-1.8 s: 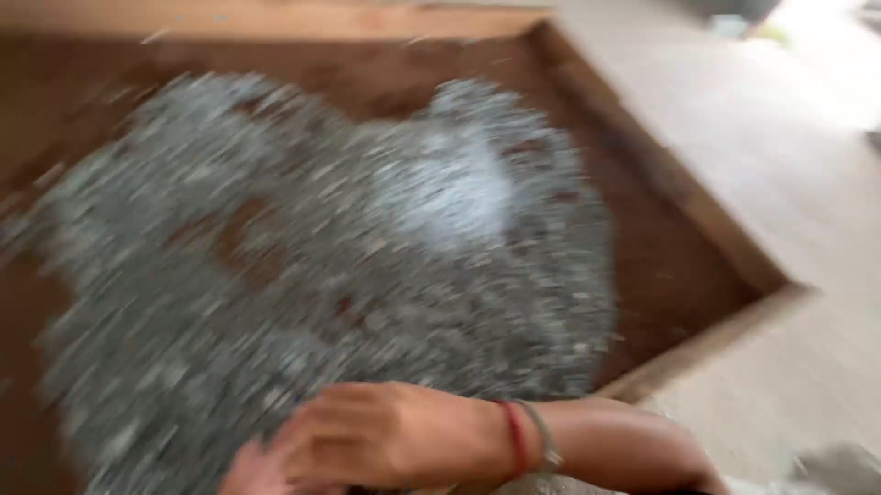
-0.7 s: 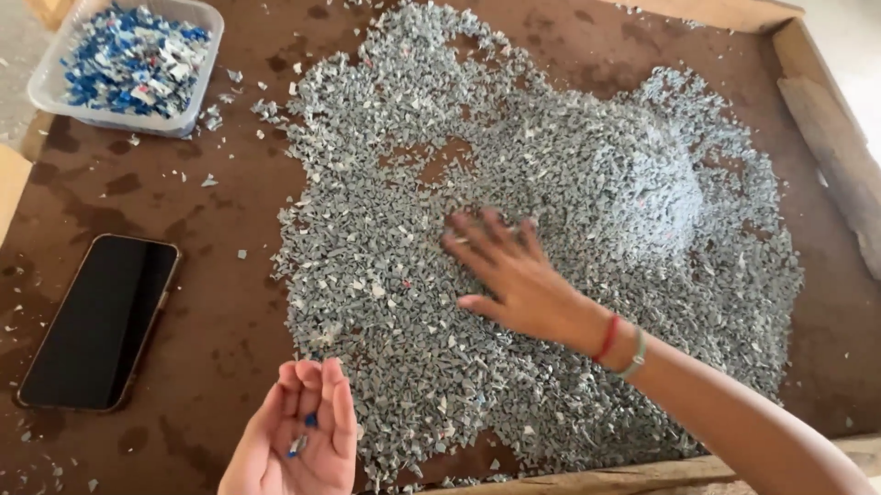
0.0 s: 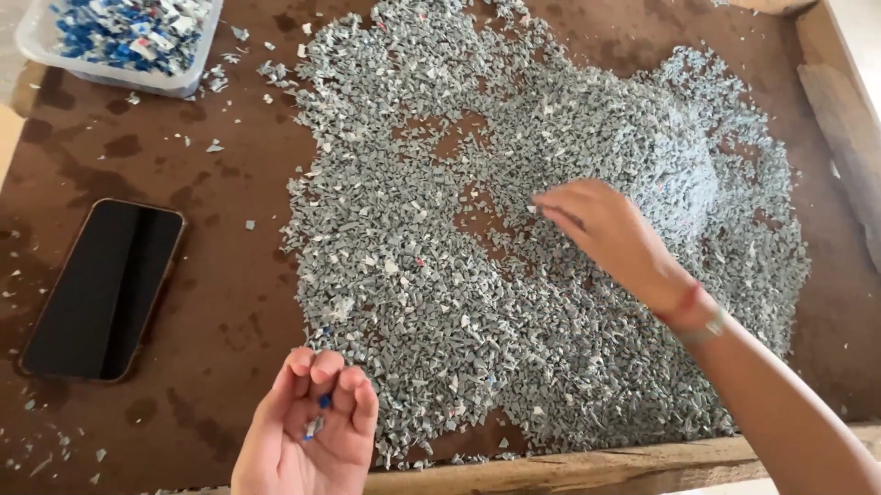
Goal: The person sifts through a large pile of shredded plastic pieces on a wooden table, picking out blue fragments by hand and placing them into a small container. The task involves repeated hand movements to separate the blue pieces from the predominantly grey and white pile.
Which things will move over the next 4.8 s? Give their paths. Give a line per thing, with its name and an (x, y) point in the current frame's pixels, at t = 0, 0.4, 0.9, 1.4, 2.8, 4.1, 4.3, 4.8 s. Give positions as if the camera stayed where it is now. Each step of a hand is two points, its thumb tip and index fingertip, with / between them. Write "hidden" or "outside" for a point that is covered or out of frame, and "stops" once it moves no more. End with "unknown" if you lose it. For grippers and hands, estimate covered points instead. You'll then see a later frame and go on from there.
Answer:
handful of blue plastic fragments: (318, 415) (316, 411) (313, 412) (378, 410) (439, 422) (342, 407) stops
left hand: (291, 371)/(300, 375) (283, 369)/(299, 370) (280, 368)/(295, 372) (362, 357)/(376, 355) (435, 371)/(477, 338) (352, 315)/(407, 279) (350, 325)/(406, 290) (368, 335)/(421, 304)
right hand: (545, 219)/(532, 203) (509, 200)/(496, 186) (508, 200)/(509, 191) (548, 233)/(550, 256) (548, 333)/(548, 284) (542, 295)/(507, 239) (494, 268)/(466, 229) (482, 263)/(453, 243)

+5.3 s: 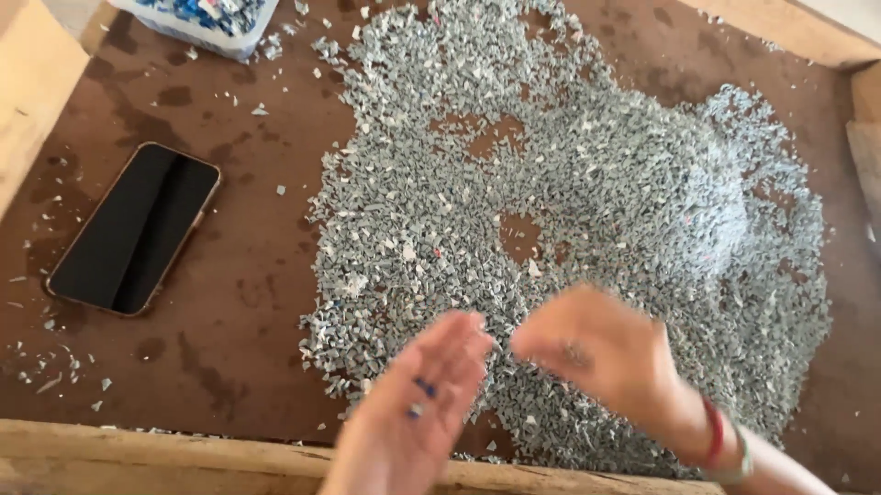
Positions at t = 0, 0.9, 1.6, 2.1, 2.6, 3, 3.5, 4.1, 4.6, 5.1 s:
handful of blue plastic fragments: (421, 396) (333, 377) (329, 375) (325, 374) (391, 393) (365, 383) stops
small blue plastic fragment: hidden (482, 141) (482, 141) (484, 148) (391, 411) hidden hidden hidden hidden hidden
left hand: (432, 333)/(485, 310) (309, 335)/(357, 299) (305, 317)/(360, 285) (310, 298)/(366, 257) (381, 344)/(430, 315) (349, 339)/(400, 307) (349, 329)/(396, 300) (347, 320)/(393, 292) (349, 323)/(392, 297) (346, 330)/(385, 307)
right hand: (524, 372)/(490, 363) (464, 226)/(471, 160) (513, 174)/(504, 161) (490, 154)/(490, 150) (437, 450)/(400, 414) (518, 222)/(539, 237) (532, 171)/(529, 163) (532, 166)/(531, 160) (536, 182)/(539, 176) (533, 184)/(538, 179)

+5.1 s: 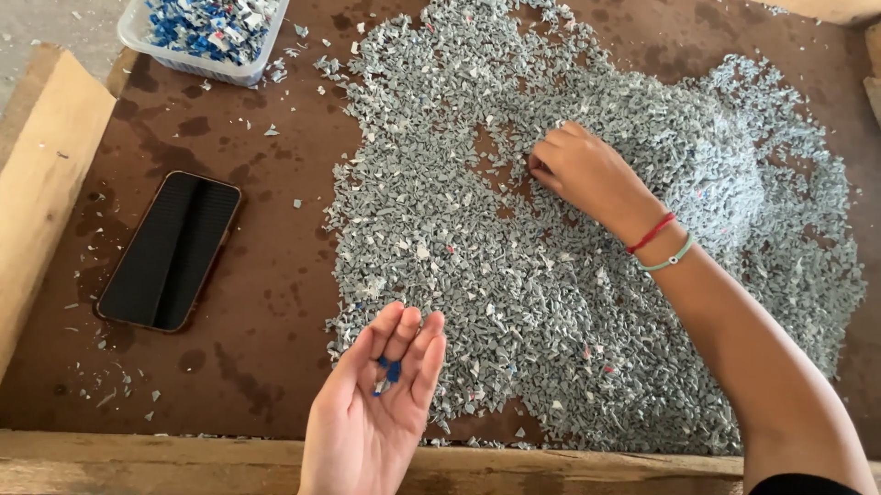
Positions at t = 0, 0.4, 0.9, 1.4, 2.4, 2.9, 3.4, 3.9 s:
handful of blue plastic fragments: (387, 373) (400, 375) (413, 378) (404, 374) (399, 366) (406, 374) (393, 375) (391, 374)
left hand: (366, 329)/(400, 305) (388, 320)/(424, 293) (404, 332)/(443, 319) (388, 322)/(436, 294) (386, 259)/(440, 226) (395, 334)/(436, 302) (384, 314)/(427, 287) (382, 305)/(425, 282)
right hand: (537, 177)/(541, 172) (522, 206)/(527, 236) (492, 311)/(480, 304) (548, 234)/(549, 225) (553, 243)/(554, 246) (417, 366)/(452, 374) (516, 144)/(468, 177) (479, 151)/(441, 180)

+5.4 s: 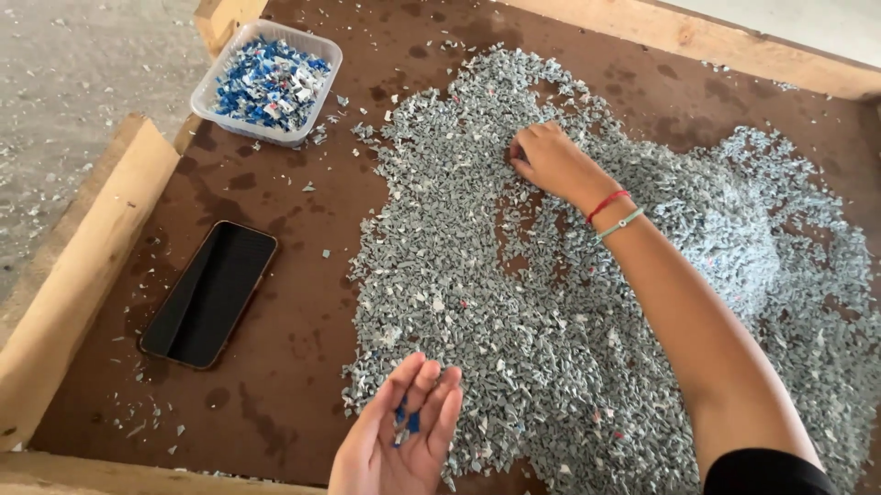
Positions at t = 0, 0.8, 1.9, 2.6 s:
handful of blue plastic fragments: (406, 422) (414, 418) (429, 423) (428, 422)
left hand: (400, 363)/(440, 339) (409, 367)/(447, 343) (407, 378)/(455, 362) (405, 382)/(453, 363)
right hand: (513, 146)/(505, 164) (530, 175)/(534, 199) (496, 173)/(498, 170) (494, 171)/(494, 163)

